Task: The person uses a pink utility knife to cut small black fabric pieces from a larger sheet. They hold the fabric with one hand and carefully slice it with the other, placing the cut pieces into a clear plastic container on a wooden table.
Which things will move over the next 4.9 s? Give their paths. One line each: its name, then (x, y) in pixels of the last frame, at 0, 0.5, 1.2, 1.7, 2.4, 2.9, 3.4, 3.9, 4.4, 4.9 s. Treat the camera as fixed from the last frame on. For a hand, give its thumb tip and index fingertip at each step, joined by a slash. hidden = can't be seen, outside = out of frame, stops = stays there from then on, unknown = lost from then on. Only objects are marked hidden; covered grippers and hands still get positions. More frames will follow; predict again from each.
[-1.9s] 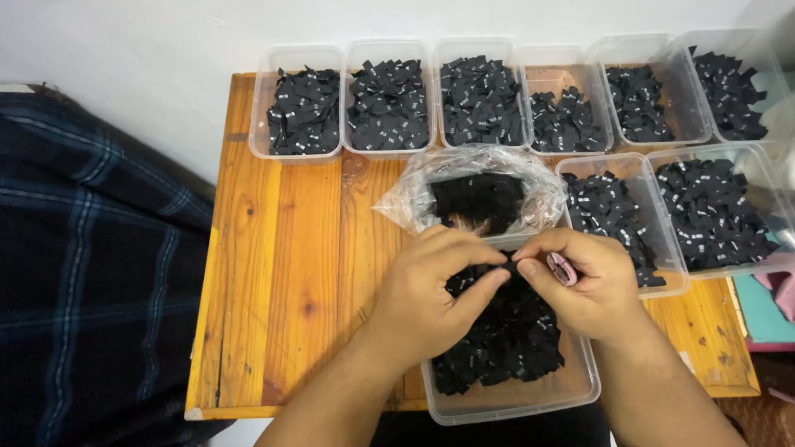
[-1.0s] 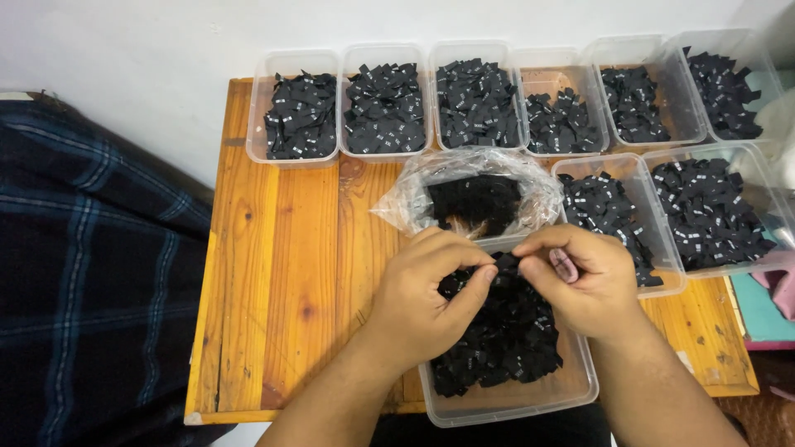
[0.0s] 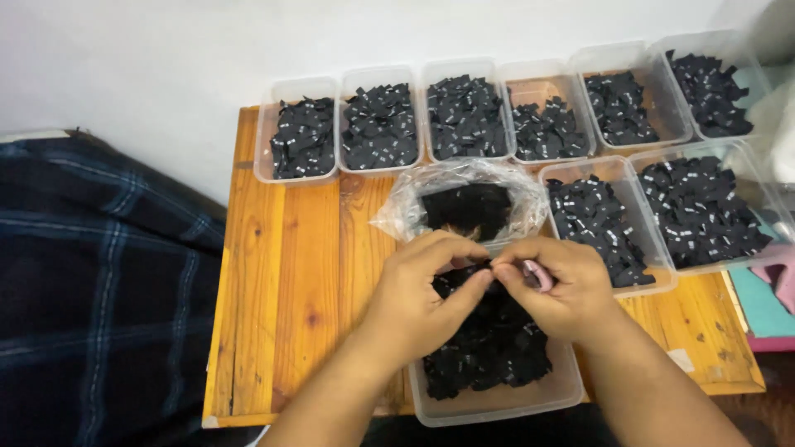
pink-handled thread snips: (537, 276) (546, 265) (517, 268) stops
small black fabric label: (487, 264) (495, 254) (464, 256) (462, 262) (462, 265) (463, 265) (463, 264) (463, 257) (463, 259) (467, 265)
left hand: (491, 270)/(487, 256) (489, 258)/(489, 253) (461, 259)/(462, 252) (462, 265)/(463, 268) (462, 268)/(465, 272) (462, 268)/(465, 271) (462, 266)/(464, 273) (459, 259)/(461, 257) (460, 262)/(463, 257) (466, 268)/(471, 265)
right hand: (498, 264)/(499, 260) (508, 252)/(509, 247) (488, 272)/(482, 255) (483, 275)/(474, 260) (486, 280)/(480, 269) (488, 278)/(483, 271) (488, 272)/(482, 269) (491, 266)/(484, 258) (484, 271)/(478, 260) (489, 273)/(484, 260)

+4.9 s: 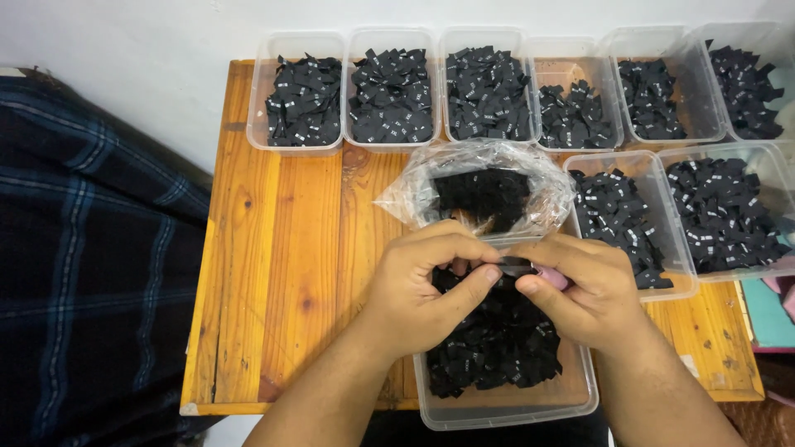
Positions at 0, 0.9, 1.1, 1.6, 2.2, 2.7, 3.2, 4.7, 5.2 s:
pink-handled thread snips: (549, 276) (555, 271) (560, 265) (557, 274) (555, 280) (562, 277) (539, 256) (539, 264) (540, 264)
small black fabric label: (499, 264) (499, 255) (496, 258) (499, 260) (508, 262) (508, 267) (491, 248) stops
left hand: (497, 267)/(504, 264) (496, 259)/(504, 246) (492, 256)/(497, 242) (493, 259)/(497, 251) (503, 262)/(507, 251) (500, 263)/(507, 257) (489, 247)/(493, 236) (493, 247)/(493, 244) (496, 251)/(491, 245)
right hand: (516, 273)/(510, 257) (522, 266)/(517, 249) (522, 281)/(529, 241) (505, 273)/(512, 262) (508, 268)/(518, 276) (512, 266)/(521, 270) (530, 257)/(515, 255) (515, 256)/(506, 259) (516, 254)/(507, 258)

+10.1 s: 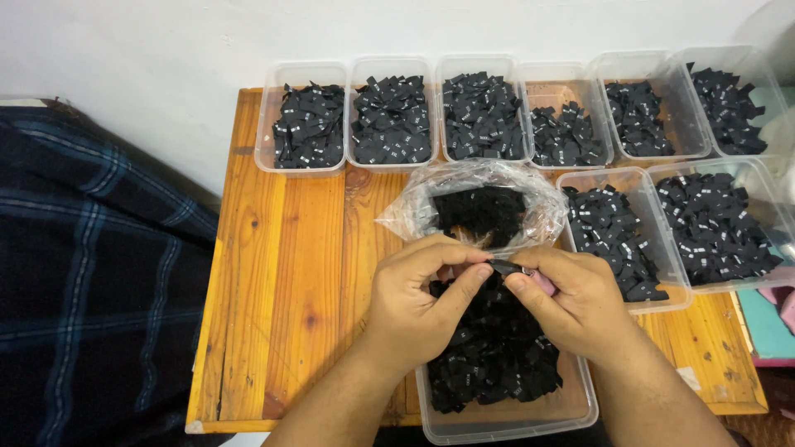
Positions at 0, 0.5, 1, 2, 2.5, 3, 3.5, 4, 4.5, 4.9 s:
small black fabric label: (489, 262) (490, 261) (489, 259) (488, 262) (489, 263) (489, 266) (489, 269) (490, 273) (489, 276) (485, 278)
left hand: (492, 264)/(491, 258) (490, 261)/(489, 256) (489, 262)/(490, 255) (492, 263)/(493, 257) (491, 261)/(493, 257) (487, 269)/(494, 260) (487, 274)/(497, 260) (492, 277)/(500, 261) (493, 281)/(502, 270) (493, 281)/(504, 273)
right hand: (509, 272)/(508, 275) (513, 270)/(511, 276) (508, 271)/(505, 273) (505, 273)/(507, 271) (504, 275)/(507, 275) (509, 281)/(505, 271) (506, 284)/(504, 270) (505, 288)/(502, 270) (506, 296)/(506, 283) (503, 297)/(505, 280)

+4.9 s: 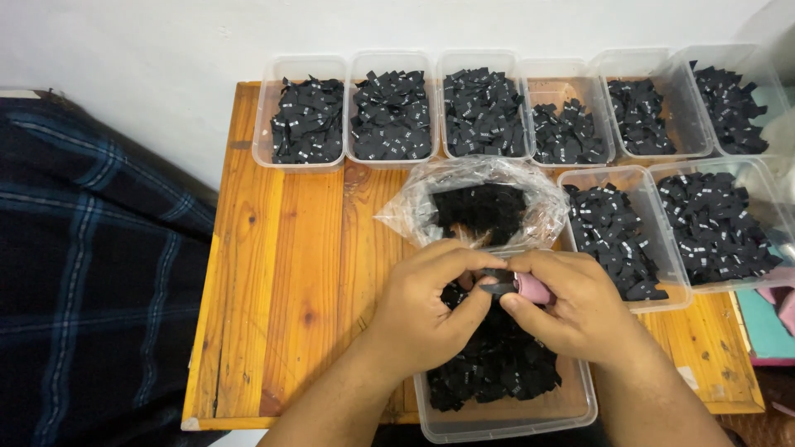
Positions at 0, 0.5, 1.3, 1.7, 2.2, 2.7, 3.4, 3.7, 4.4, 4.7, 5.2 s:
pink-handled thread snips: (528, 287) (533, 278) stops
small black fabric label: (487, 277) (490, 259) (488, 260) (487, 262) (488, 263) (489, 263) (482, 257) (483, 260) (481, 263) stops
left hand: (495, 279)/(506, 271) (484, 264)/(492, 258) (485, 266)/(490, 263) (485, 267)/(490, 264) (485, 267)/(489, 265) (485, 268)/(490, 266) (471, 263)/(480, 249) (470, 262)/(483, 260) (468, 260)/(490, 251) (471, 261)/(493, 250) (484, 269)/(495, 257)
right hand: (504, 295)/(506, 279) (512, 285)/(506, 266) (511, 279)/(503, 264) (509, 280)/(503, 266) (509, 280)/(502, 267) (514, 277)/(508, 266) (520, 277)/(513, 257) stops

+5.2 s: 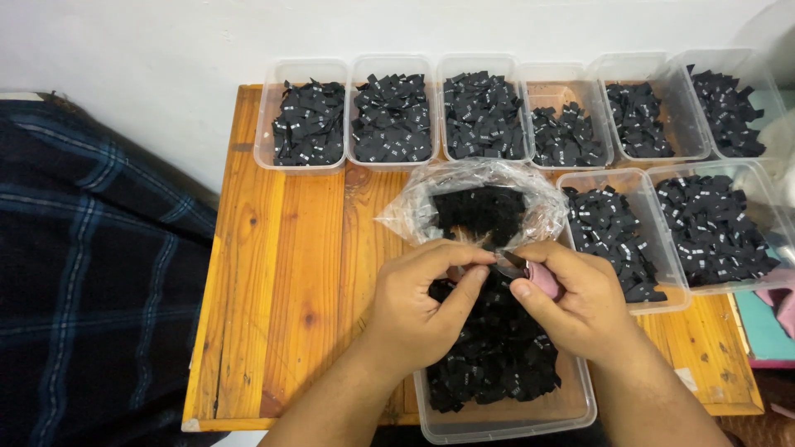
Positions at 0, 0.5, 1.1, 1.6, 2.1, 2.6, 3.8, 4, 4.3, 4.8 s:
left hand: (484, 269)/(496, 258) (486, 270)/(493, 266) (481, 270)/(488, 266) (483, 274)/(494, 269) (485, 273)/(492, 270) (486, 274)/(494, 270) stops

